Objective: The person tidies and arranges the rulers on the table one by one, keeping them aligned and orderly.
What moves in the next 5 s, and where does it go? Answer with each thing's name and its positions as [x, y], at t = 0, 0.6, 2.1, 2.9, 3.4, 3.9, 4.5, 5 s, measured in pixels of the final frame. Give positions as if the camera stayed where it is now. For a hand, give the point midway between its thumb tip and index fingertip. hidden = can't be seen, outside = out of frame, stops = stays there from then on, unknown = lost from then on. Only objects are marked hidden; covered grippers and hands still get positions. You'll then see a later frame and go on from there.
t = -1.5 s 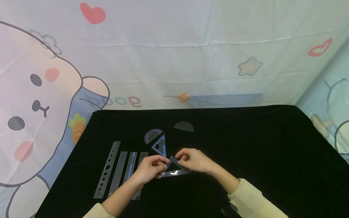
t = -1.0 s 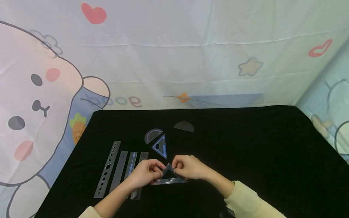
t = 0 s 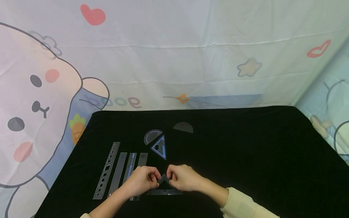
left hand: [158, 178] [158, 180] [158, 180] [158, 172] [155, 154] [154, 143] [153, 139] [155, 138]
right hand: [168, 176] [168, 178] [169, 179] [168, 171] [170, 156] [170, 146] [169, 140] [166, 140]

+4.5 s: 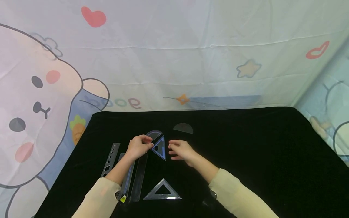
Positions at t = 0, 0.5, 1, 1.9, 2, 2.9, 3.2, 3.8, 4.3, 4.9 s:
blue-edged triangle ruler: [160, 148] [160, 148] [160, 148] [160, 149] [161, 150] [165, 153] [168, 149] [169, 148] [167, 154] [171, 162]
left hand: [153, 140] [155, 139] [157, 140] [158, 140] [159, 140] [162, 143] [161, 144] [162, 145] [162, 149] [167, 154]
right hand: [169, 141] [166, 141] [166, 142] [165, 142] [165, 142] [168, 148] [171, 145] [172, 145] [172, 145] [173, 153]

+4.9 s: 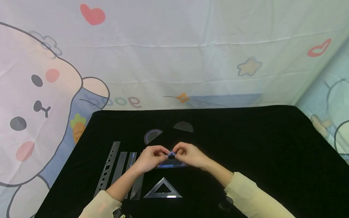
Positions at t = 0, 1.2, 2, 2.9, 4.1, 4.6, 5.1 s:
blue-edged triangle ruler: [172, 161] [186, 175] [197, 183] [202, 189] stops
left hand: [167, 153] [181, 165] [190, 173] [196, 178] [196, 178] [196, 178] [192, 174]
right hand: [174, 152] [186, 164] [196, 172] [201, 177] stops

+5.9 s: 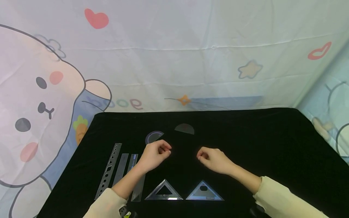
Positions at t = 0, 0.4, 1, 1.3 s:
left hand: [169, 148] [160, 141] [151, 133] [148, 131]
right hand: [196, 155] [193, 146] [183, 138] [177, 137]

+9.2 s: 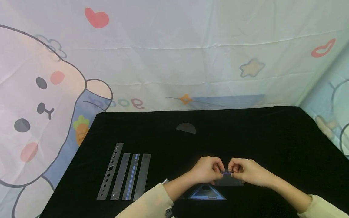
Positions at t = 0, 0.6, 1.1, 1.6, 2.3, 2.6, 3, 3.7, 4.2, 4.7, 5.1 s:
purple-marked protractor: [227, 179] [236, 185] [241, 190] [244, 192] stops
left hand: [218, 170] [225, 177] [231, 181] [234, 183] [234, 182] [234, 181] [235, 181] [222, 169] [202, 150] [188, 136] [181, 130]
right hand: [226, 170] [233, 174] [238, 178] [241, 182] [241, 181] [241, 182] [240, 180] [230, 164] [221, 152] [211, 140] [206, 133]

